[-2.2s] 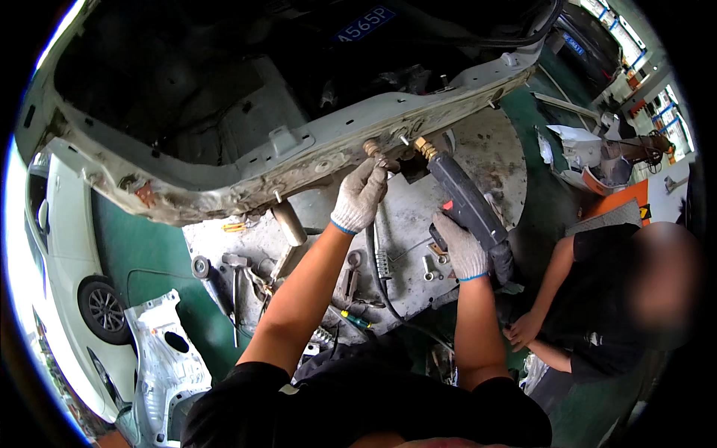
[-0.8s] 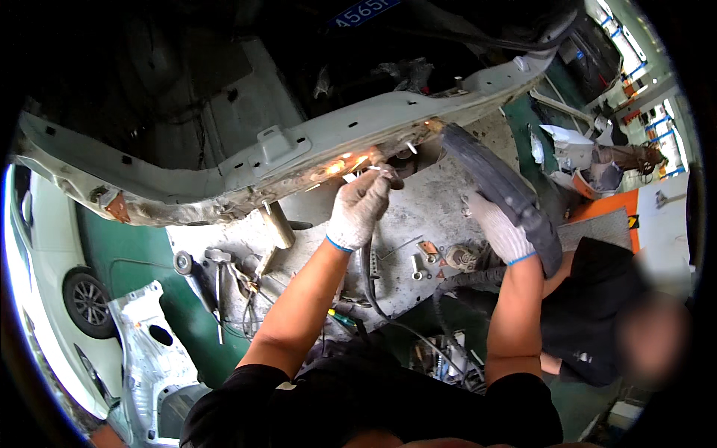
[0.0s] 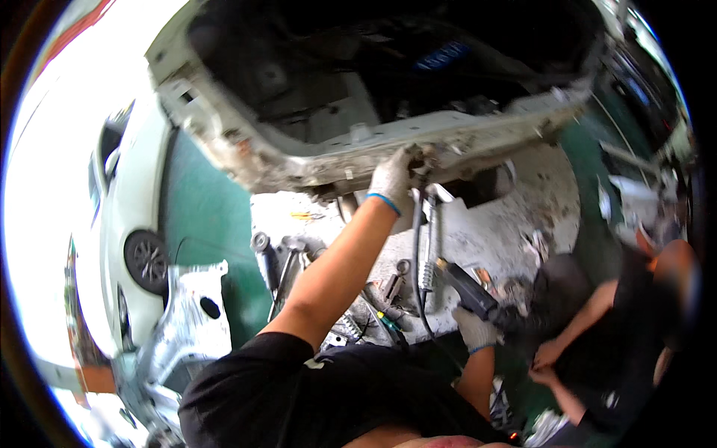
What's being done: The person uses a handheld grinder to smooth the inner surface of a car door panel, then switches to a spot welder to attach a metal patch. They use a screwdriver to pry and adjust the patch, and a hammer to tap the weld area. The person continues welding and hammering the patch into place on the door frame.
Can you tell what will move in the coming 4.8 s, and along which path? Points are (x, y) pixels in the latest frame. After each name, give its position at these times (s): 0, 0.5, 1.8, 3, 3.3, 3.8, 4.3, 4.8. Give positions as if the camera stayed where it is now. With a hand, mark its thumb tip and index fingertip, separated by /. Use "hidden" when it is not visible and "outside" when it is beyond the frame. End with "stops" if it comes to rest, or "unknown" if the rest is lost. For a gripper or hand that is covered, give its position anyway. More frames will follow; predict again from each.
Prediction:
dark spot welder gun with brass tip: (470, 291) (487, 284) (292, 249) (302, 194) (299, 193) (285, 195) (278, 192) (348, 257)
copper ground clamp on cable: (422, 164) (428, 157) (461, 155) stops
triangular copper pull tab: hidden hidden (236, 201) (248, 146) (247, 146) (245, 147) stops
left hand: (408, 147)/(421, 151) (399, 152)/(413, 153) (246, 199)/(256, 186) (262, 151)/(270, 141) (263, 149)/(270, 141) (268, 152)/(275, 142) (267, 147)/(272, 140) (265, 177)/(271, 173)
right hand: (459, 309)/(463, 299) (470, 304)/(477, 289) (286, 269)/(288, 244) (296, 218)/(295, 196) (293, 217)/(293, 196) (281, 215)/(282, 193) (273, 211)/(277, 187) (334, 277)/(344, 260)

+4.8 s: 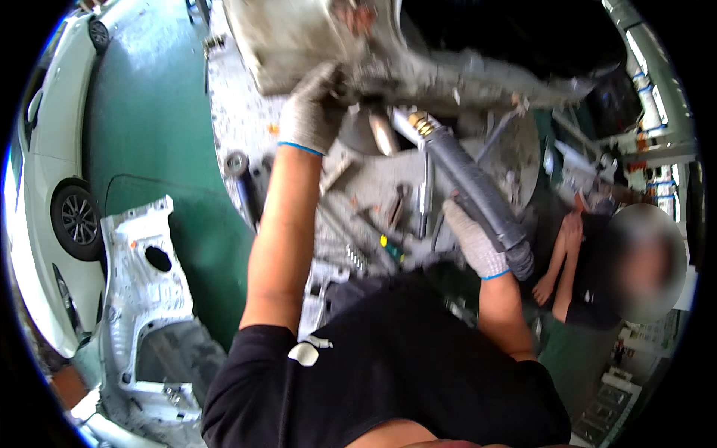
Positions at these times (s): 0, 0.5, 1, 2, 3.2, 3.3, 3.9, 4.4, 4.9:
dark spot welder gun with brass tip: (470, 185) (471, 274) (473, 280) (464, 280) (465, 244) (472, 230) (446, 112) (429, 89) (429, 95)
triangular copper pull tab: hidden (374, 208) (374, 208) (374, 208) (366, 198) (357, 178) (347, 32) (348, 19) (352, 20)
left hand: (328, 70)/(335, 66) (338, 223)/(332, 222) (348, 200)/(343, 196) (352, 200)/(349, 197) (363, 197)/(367, 195) (350, 180)/(356, 182) (340, 44)/(352, 37) (342, 30)/(352, 29) (347, 35)/(354, 28)
right hand: (450, 206)/(460, 188) (454, 287)/(461, 276) (456, 291)/(464, 283) (451, 293)/(454, 284) (448, 271)/(448, 260) (453, 251)/(455, 242) (415, 146)/(422, 122) (396, 124)/(405, 99) (395, 125)/(401, 97)

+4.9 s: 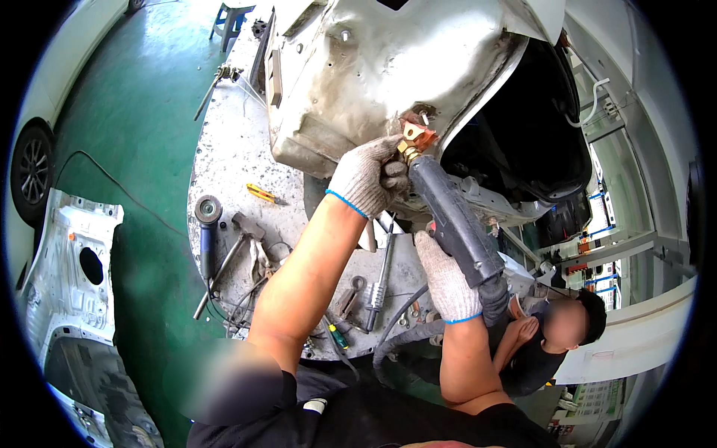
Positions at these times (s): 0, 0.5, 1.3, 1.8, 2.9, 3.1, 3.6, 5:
dark spot welder gun with brass tip: (454, 220) (457, 217) (450, 211) (428, 264) (430, 239) (432, 238) (422, 231) (451, 214)
triangular copper pull tab: hidden hidden hidden hidden hidden (365, 175) (369, 176) (404, 128)
left hand: (394, 140)/(403, 137) (399, 140)/(408, 136) (389, 137)/(397, 138) (312, 255)/(307, 241) (358, 170)/(360, 142) (341, 157)/(338, 133) (350, 163)/(361, 166) (395, 127)/(405, 123)
right hand: (420, 237)/(429, 214) (422, 234)/(432, 218) (421, 233)/(430, 218) (403, 291)/(410, 279) (395, 256)/(402, 235) (398, 250)/(402, 241) (389, 241)/(395, 231) (410, 235)/(423, 217)

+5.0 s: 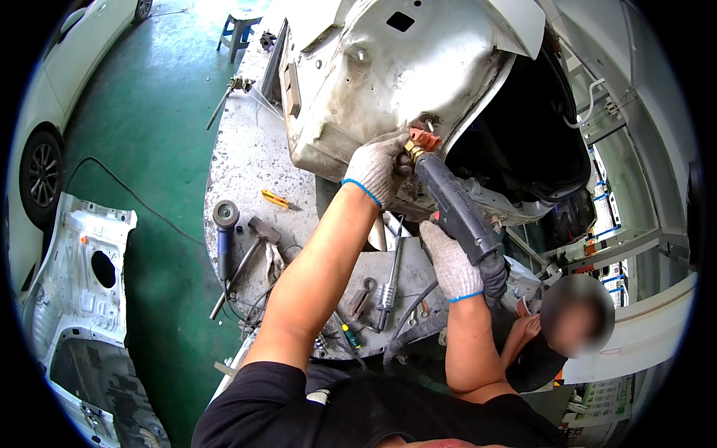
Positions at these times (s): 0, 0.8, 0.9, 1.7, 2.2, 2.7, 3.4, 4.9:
dark spot welder gun with brass tip: (455, 208) (454, 204) (454, 207) (456, 201) (447, 288) (418, 349) (369, 289) (377, 281)
left hand: (404, 134)/(412, 130) (403, 134)/(414, 129) (401, 134)/(411, 129) (401, 134)/(410, 129) (388, 144)/(389, 139) (319, 291)/(317, 294) (251, 382)/(255, 385) (280, 414)/(276, 415)
right hand: (420, 227)/(431, 211) (423, 224)/(432, 213) (422, 223)/(430, 214) (429, 220)/(433, 215) (428, 307)/(434, 296) (404, 359)/(409, 348) (360, 293)/(355, 296) (387, 299)/(386, 300)

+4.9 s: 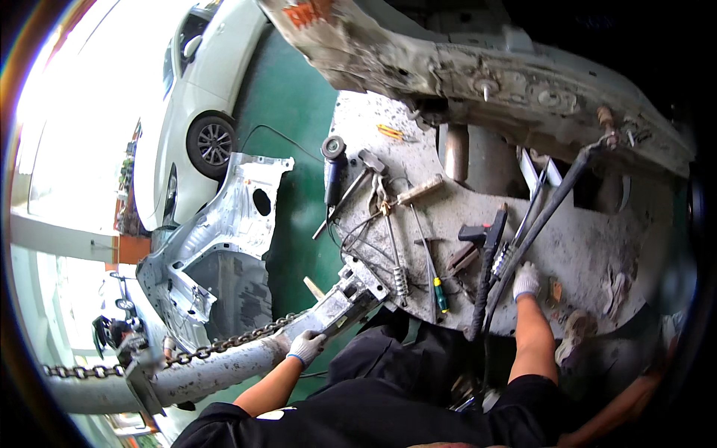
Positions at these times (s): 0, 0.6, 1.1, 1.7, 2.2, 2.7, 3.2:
thin L-shaped metal rod: hidden hidden hidden hidden (320, 215) (286, 63) (319, 30)
left hand: (323, 338)/(323, 339) (329, 346)/(327, 345) (389, 356)/(394, 347) (336, 309)/(341, 309) (284, 237)/(298, 234) (229, 75)/(246, 66) (280, 23)/(297, 18)
right hand: (520, 268)/(521, 270) (521, 276)/(524, 271) (385, 360)/(390, 349) (368, 427)/(376, 418) (492, 188)/(512, 165) (519, 22)/(540, 28) (520, 25)/(538, 38)

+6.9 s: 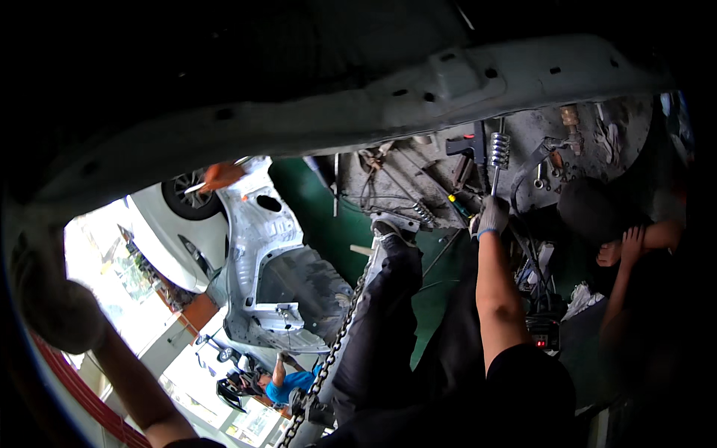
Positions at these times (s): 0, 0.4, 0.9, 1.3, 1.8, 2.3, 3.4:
steel slide hammer with ribbed weight: (500, 150) (484, 161) (464, 255) (399, 262) (404, 274) (407, 286) (243, 335)
right hand: (490, 195)/(490, 198) (493, 238)/(490, 247) (518, 292)/(512, 307) (472, 317)/(473, 323) (434, 322)/(442, 322) (418, 314)/(407, 323) (279, 431)/(297, 426)

